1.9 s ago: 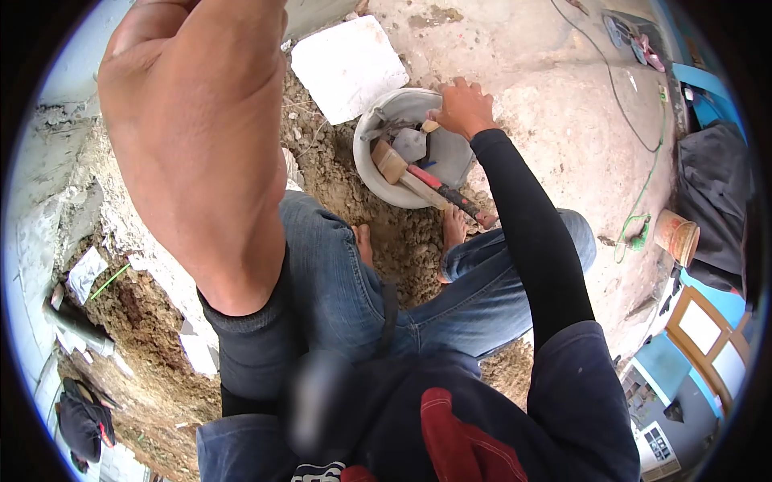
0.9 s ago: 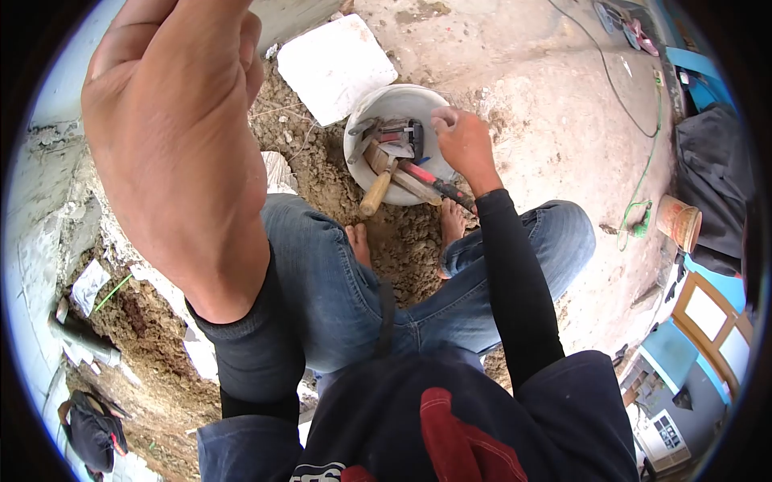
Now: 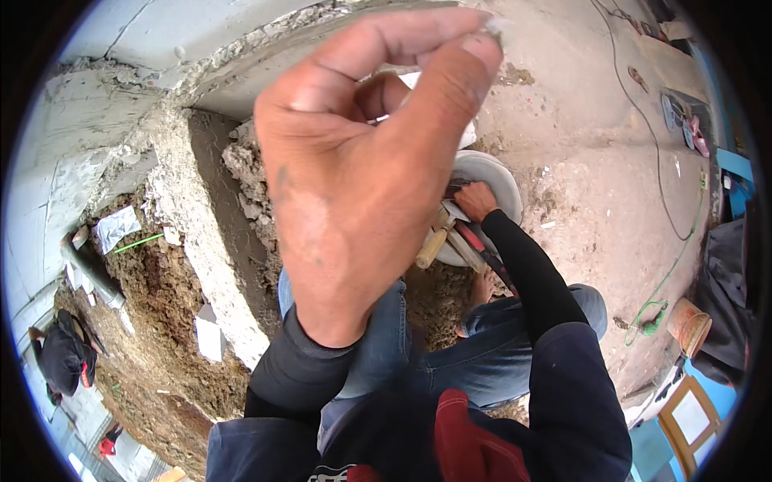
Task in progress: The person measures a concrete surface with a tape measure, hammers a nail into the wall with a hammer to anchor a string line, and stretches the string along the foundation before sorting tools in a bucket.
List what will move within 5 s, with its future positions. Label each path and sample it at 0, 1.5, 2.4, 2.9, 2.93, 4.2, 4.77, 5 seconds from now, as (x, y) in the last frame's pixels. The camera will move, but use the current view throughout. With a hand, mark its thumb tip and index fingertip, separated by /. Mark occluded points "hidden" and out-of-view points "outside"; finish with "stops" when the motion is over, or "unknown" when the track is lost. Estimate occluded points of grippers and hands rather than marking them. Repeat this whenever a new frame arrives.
small metal nail: hidden hidden (518, 116) (519, 100) (523, 99) hidden hidden hidden
thin white string line: (495, 24) (479, 38) (535, 82) (521, 82) (525, 84) hidden (194, 194) (198, 170)
left hand: (456, 62)/(454, 39) (461, 67)/(455, 55) (504, 106)/(504, 104) (513, 114)/(489, 112) (511, 118)/(489, 113) (495, 133)/(485, 130) (134, 161)/(144, 160) (134, 137)/(141, 136)
right hand: (463, 199)/(467, 203) (549, 110)/(565, 114) (556, 141)/(559, 116) (556, 139)/(541, 111) (556, 139)/(544, 112) (576, 125)/(519, 102) (468, 245)/(480, 242) (465, 243)/(480, 240)

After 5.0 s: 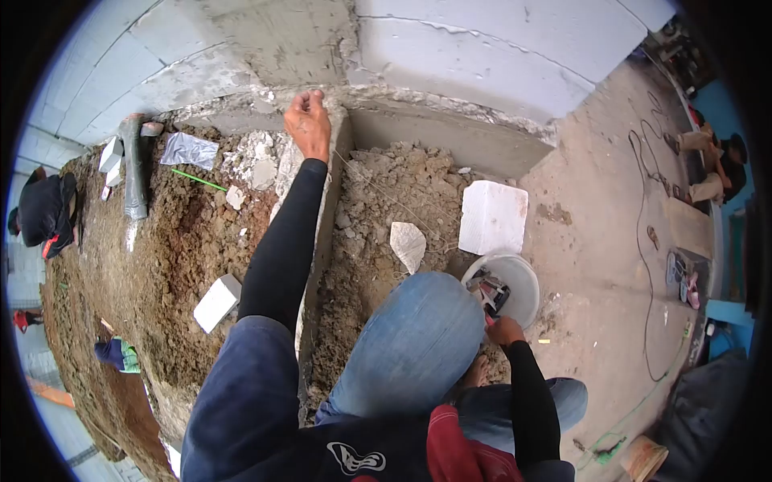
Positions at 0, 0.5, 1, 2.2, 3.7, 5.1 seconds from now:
red-handled hammer: (489, 318) (503, 325) (519, 334) hidden hidden hidden
thin white string line: (341, 159) (360, 166) hidden hidden hidden hidden
left hand: (316, 93)/(315, 97) (328, 109)/(328, 111) (319, 92)/(317, 93) (328, 90)/(325, 91) (327, 82)/(323, 78) (332, 80)/(328, 81)
right hand: (487, 325)/(497, 328) (506, 340)/(512, 340) (526, 354)/(524, 352) (493, 364)/(497, 358) (489, 372)/(487, 368) (486, 376)/(488, 367)

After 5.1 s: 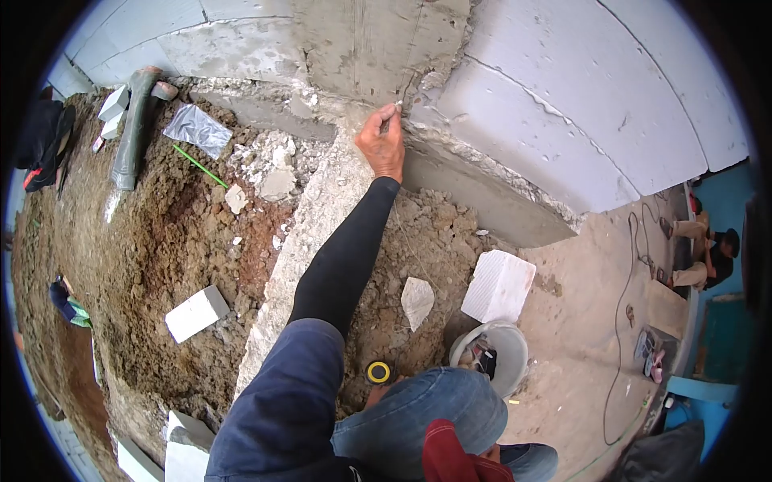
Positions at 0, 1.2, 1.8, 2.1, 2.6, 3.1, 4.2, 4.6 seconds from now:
red-handled hammer: hidden (525, 378) (439, 171) (436, 149) (438, 148) (433, 180) (442, 178) (438, 168)
right hand: (474, 440)/(474, 430) (514, 404)/(515, 399) (442, 186)/(466, 185) (438, 162)/(461, 166) (437, 164)/(458, 169) (429, 191)/(450, 192) (442, 192)/(464, 189) (437, 179)/(461, 176)

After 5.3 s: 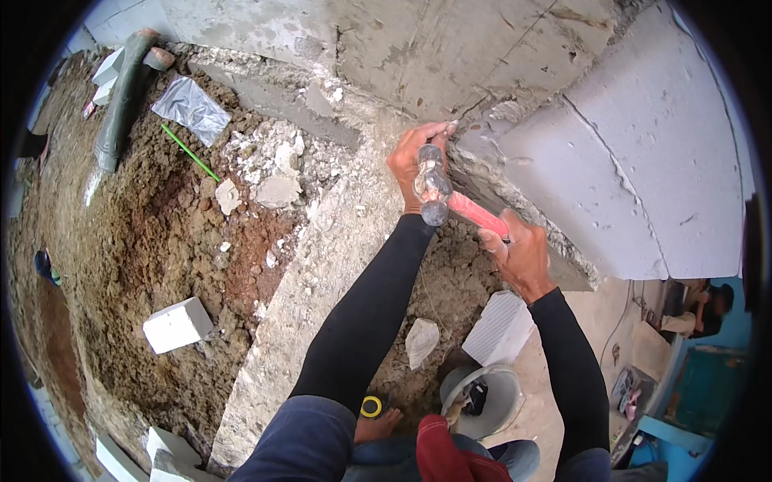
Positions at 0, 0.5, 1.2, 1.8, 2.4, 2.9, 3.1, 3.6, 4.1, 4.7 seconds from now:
red-handled hammer: (479, 216) (481, 218) (487, 202) (496, 272) (490, 303) (487, 345) (483, 358) (467, 366) (468, 367) (462, 363)
thin white string line: (425, 287) hidden hidden hidden hidden (439, 297) hidden hidden hidden hidden
left hand: (446, 136)/(443, 127) (449, 136)/(444, 127) (445, 135)/(443, 123) (441, 135)/(435, 130) (447, 134)/(445, 127) (440, 142)/(438, 140) (436, 129)/(430, 124) stops
right hand: (476, 230)/(502, 225) (479, 231)/(496, 217) (479, 217)/(490, 220) (493, 287)/(497, 290) (486, 319)/(495, 321) (484, 360)/(492, 366) (480, 371)/(488, 377) (466, 382)/(470, 384) (465, 381)/(468, 387) (461, 377)/(465, 384)

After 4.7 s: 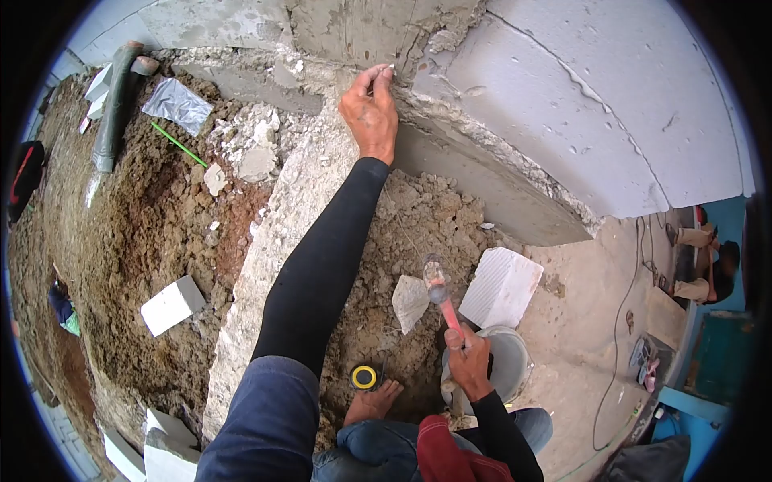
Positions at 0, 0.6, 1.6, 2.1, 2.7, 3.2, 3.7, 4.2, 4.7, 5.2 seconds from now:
red-handled hammer: (450, 316) (439, 168) (439, 105) (450, 102) (463, 117) (435, 108) (448, 113) (442, 104) (443, 110) (438, 118)
left hand: (385, 73)/(384, 70) (392, 72)/(389, 69) (387, 84)/(390, 81) (394, 77)/(391, 71) (381, 90)/(382, 83) stops
right hand: (448, 331)/(456, 342) (451, 203)/(476, 204) (452, 135)/(478, 137) (461, 131)/(484, 134) (471, 147)/(493, 165) (439, 131)/(458, 141) (447, 138)/(464, 146) (446, 132)/(462, 142) (443, 134)/(460, 140) (448, 141)/(469, 147)

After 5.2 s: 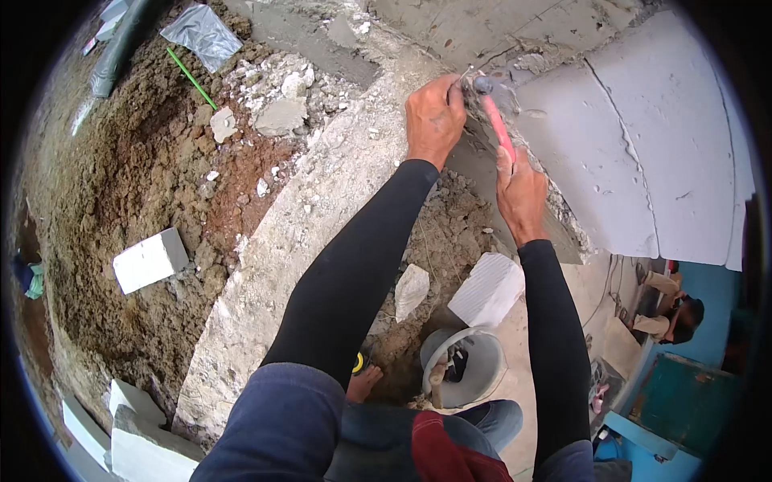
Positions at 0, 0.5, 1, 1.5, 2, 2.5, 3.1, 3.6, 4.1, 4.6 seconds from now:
red-handled hammer: (498, 127) (465, 212) (456, 228) (456, 228) (456, 228) (456, 228) (456, 228) (487, 244) (526, 378) (476, 420)
thin white string line: (462, 76) (442, 75) (450, 104) (447, 105) (444, 109) (444, 94) (405, 213) (396, 214) (408, 234) (410, 233)
left hand: (460, 84)/(457, 78) (452, 89)/(446, 83) (433, 121)/(434, 111) (427, 118)/(430, 112) (430, 124)/(429, 119) (427, 120)/(431, 119) (423, 117)/(428, 118) (422, 116)/(426, 113) (483, 246)/(485, 211) (375, 381)/(383, 374)
right hand: (501, 151)/(513, 161) (475, 217)/(487, 210) (462, 73)/(460, 76) (470, 71)/(466, 74) (466, 70)/(459, 68) (473, 69)/(464, 64) (463, 140)/(457, 139) (484, 267)/(490, 265) (520, 398)/(515, 394) (479, 437)/(483, 432)

